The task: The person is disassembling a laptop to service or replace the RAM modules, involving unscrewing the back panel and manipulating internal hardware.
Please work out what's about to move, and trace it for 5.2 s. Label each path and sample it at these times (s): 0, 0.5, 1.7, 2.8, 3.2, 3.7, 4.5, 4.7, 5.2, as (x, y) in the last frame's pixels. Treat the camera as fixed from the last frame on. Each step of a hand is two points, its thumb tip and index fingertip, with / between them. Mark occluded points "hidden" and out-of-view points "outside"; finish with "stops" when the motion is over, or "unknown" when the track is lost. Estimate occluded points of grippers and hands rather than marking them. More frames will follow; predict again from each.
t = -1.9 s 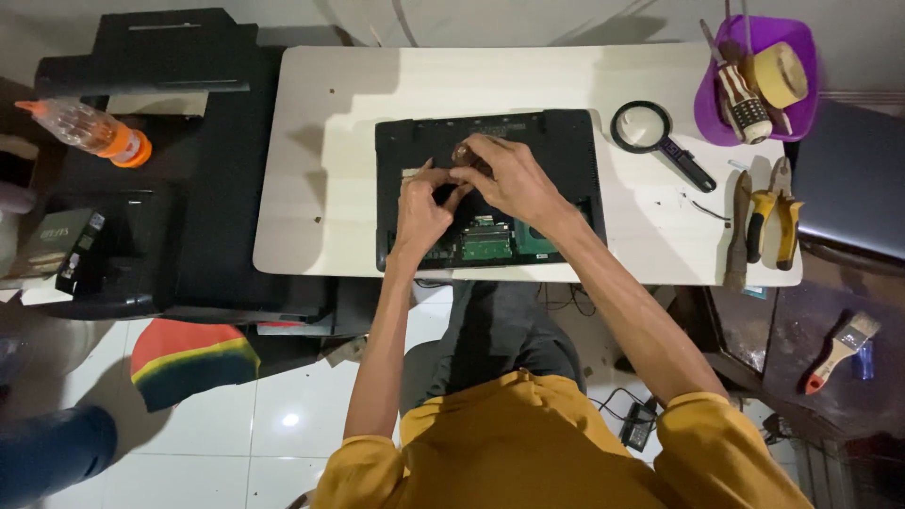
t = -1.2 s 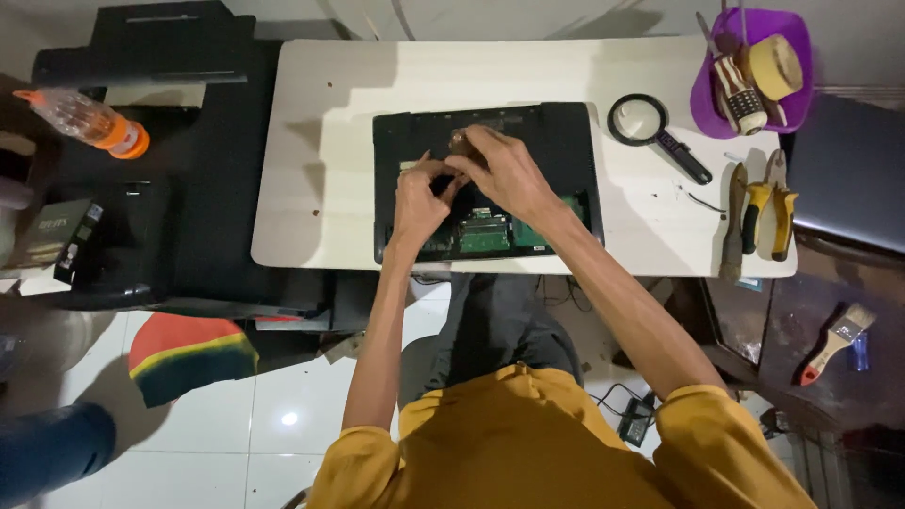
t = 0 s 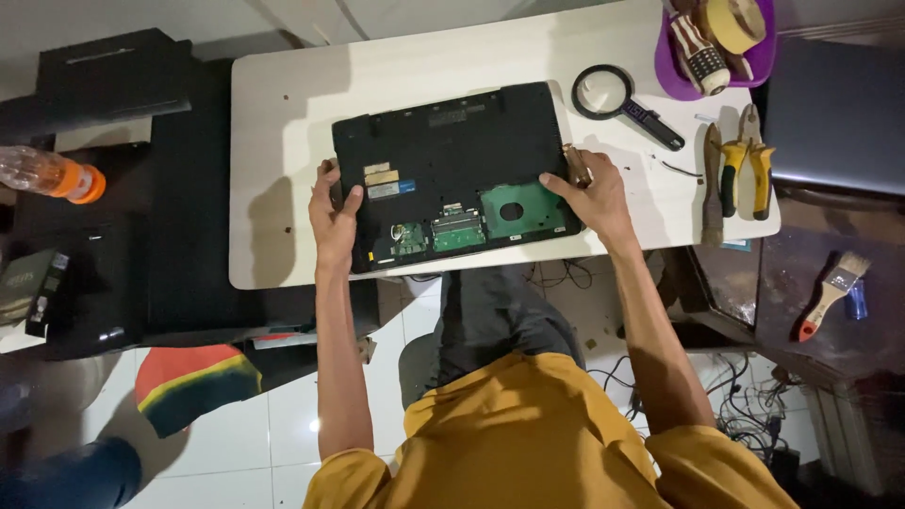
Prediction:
black laptop with exposed green circuit board: (457, 175) (448, 166) (445, 155) (446, 142) (445, 143) (449, 144) (446, 167) (443, 173) (450, 176)
screwdriver with amber handle: (575, 165) (579, 160) (598, 164) (595, 160) (592, 159) (595, 157) (594, 174) (583, 176) (579, 177)
left hand: (359, 182)/(338, 162) (355, 181)/(336, 155) (348, 189)/(322, 151) (349, 198)/(330, 159) (350, 195)/(332, 153) (350, 200)/(332, 161) (347, 194)/(331, 161) (344, 195)/(330, 166) (343, 194)/(331, 170)
right hand: (546, 178)/(568, 176) (551, 184)/(567, 152) (573, 168)/(578, 176) (577, 167)/(572, 157) (573, 167)/(568, 159) (576, 163)/(573, 153) (557, 193)/(574, 169) (551, 190)/(571, 176) (554, 185)/(570, 191)

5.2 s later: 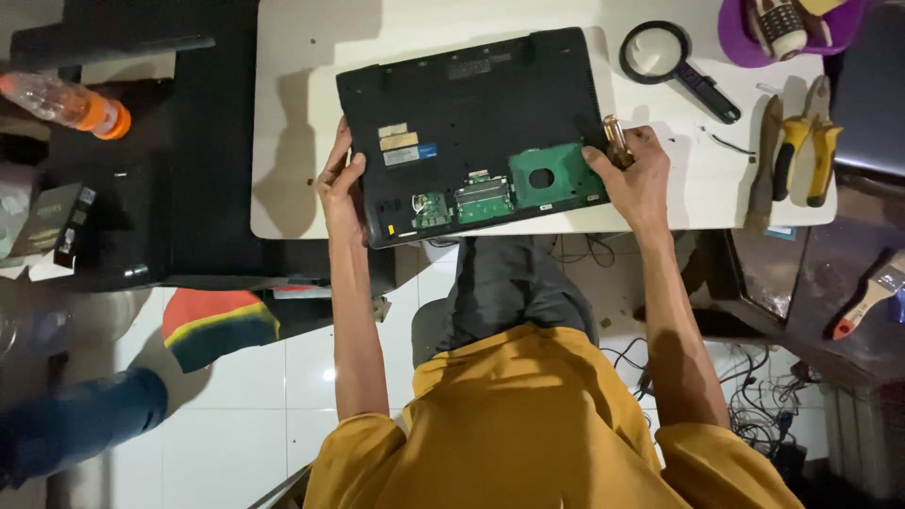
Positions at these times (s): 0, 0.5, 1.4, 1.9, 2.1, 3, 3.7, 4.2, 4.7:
screwdriver with amber handle: (617, 141) (616, 140) (625, 133) (723, 148) (738, 149) (756, 145) (698, 140) (707, 132) (704, 135)
left hand: (359, 150)/(347, 123) (364, 149)/(352, 126) (373, 151)/(365, 132) (371, 147)/(367, 129) (367, 145)/(364, 127) (353, 150)/(345, 128) (351, 153)/(343, 128) (356, 158)/(348, 131) (356, 160)/(351, 133)
right hand: (587, 150)/(605, 156) (587, 143)/(605, 161) (594, 145)/(615, 143) (698, 147)/(707, 156) (714, 143)/(713, 154) (738, 150)/(746, 162) (688, 145)/(688, 135) (702, 136)/(702, 122) (707, 139)/(696, 126)

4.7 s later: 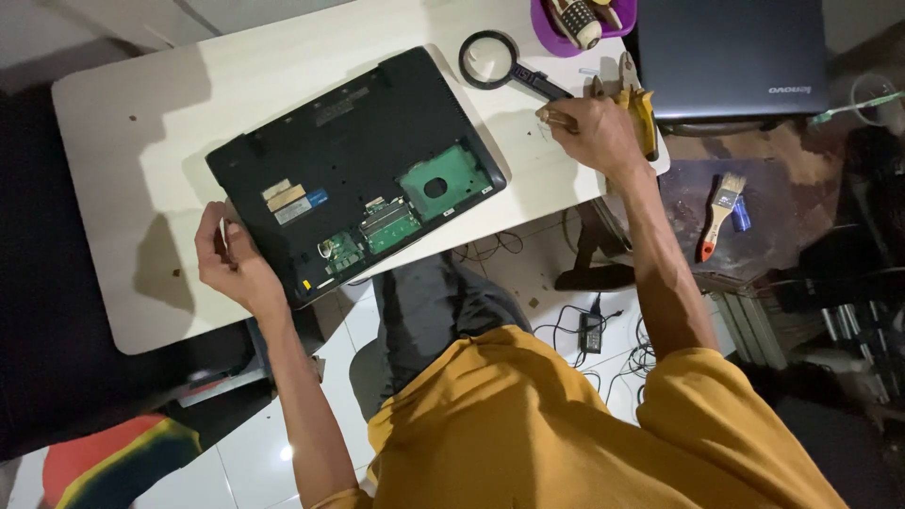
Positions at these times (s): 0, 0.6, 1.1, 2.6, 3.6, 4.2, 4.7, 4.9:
screwdriver with amber handle: (557, 119) (556, 116) (499, 190) (442, 264) (424, 251) (259, 206) (207, 241) (200, 241)
left hand: (236, 233)/(220, 206) (233, 232)/(214, 211) (396, 252)/(396, 240) (390, 307)/(393, 302) (383, 304)/(379, 299) (286, 251)/(285, 234) (257, 271)/(252, 261) (259, 280)/(253, 261)
right hand: (561, 121)/(548, 112) (554, 122)/(549, 114) (489, 197)/(481, 188) (442, 260)/(427, 275) (401, 272)/(401, 258) (253, 231)/(246, 211) (209, 264)/(202, 245) (204, 267)/(199, 244)

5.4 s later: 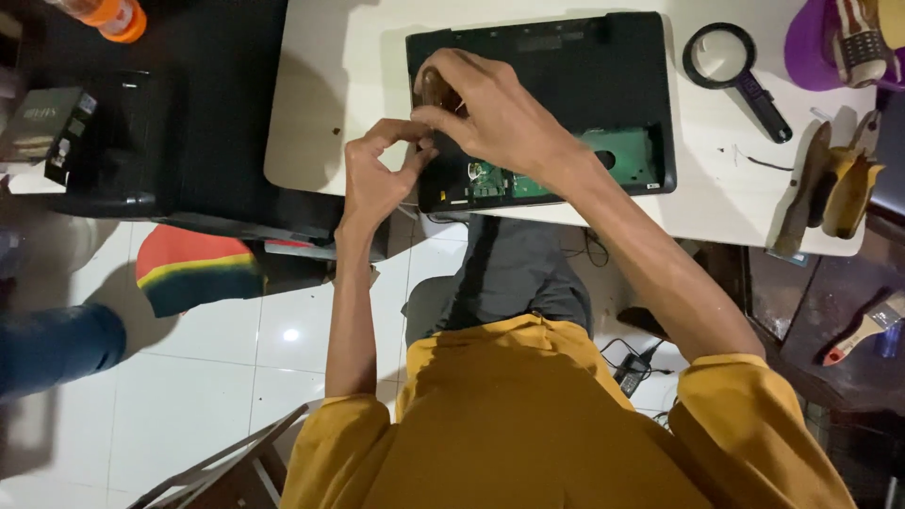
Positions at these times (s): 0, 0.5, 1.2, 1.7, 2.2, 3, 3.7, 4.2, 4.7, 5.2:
screwdriver with amber handle: (436, 92) (455, 96) (513, 106) (516, 104) (513, 112) (519, 119) (519, 131) (520, 136) hidden hidden
left hand: (426, 155)/(428, 136) (455, 162)/(455, 144) (499, 164)/(502, 149) (497, 158)/(500, 148) (499, 160)/(500, 145) (502, 160)/(502, 146) (502, 162)/(499, 149) (502, 154)/(508, 149) (504, 154)/(512, 153) (500, 155)/(510, 159)
right hand: (420, 112)/(429, 93) (444, 121)/(450, 92) (499, 128)/(508, 103) (500, 128)/(509, 105) (501, 135)/(508, 111) (493, 141)/(523, 117) (504, 135)/(497, 96) (498, 141)/(496, 106) (511, 140)/(498, 107) (506, 143)/(495, 104)

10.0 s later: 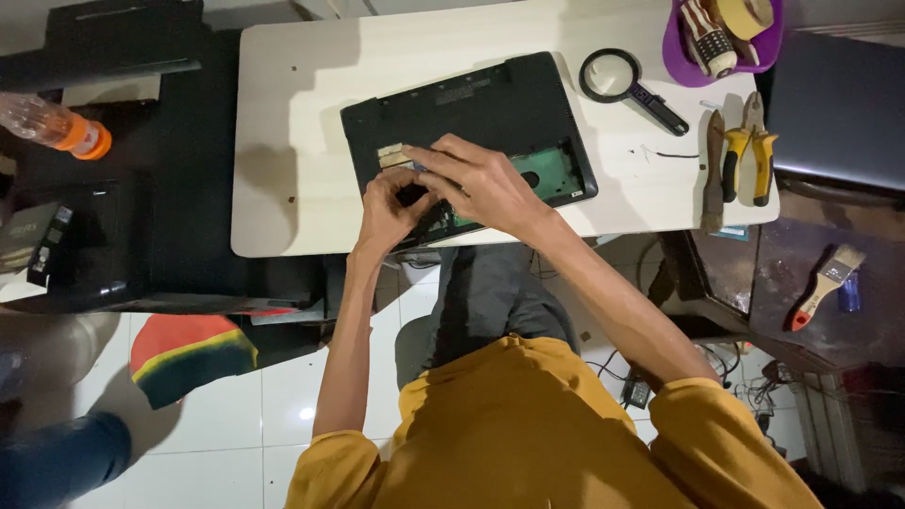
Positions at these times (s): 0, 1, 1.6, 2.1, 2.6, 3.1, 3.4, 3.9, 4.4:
screwdriver with amber handle: hidden hidden (432, 165) (431, 163) (433, 164) (435, 159) (432, 150) (599, 164) (593, 174)
left hand: (437, 184)/(426, 196) (436, 189)/(431, 191) (437, 190)/(436, 183) (437, 191)/(435, 183) (438, 187)/(437, 181) (436, 188)/(436, 179) (432, 189)/(424, 171) (378, 172)/(350, 156) (375, 163)/(345, 145)
right hand: (424, 177)/(403, 153) (428, 179)/(405, 155) (431, 183)/(417, 151) (426, 184)/(423, 157) (430, 182)/(425, 161) (428, 180)/(429, 160) (424, 172)/(425, 153) (574, 172)/(594, 160) (571, 175)/(589, 175)

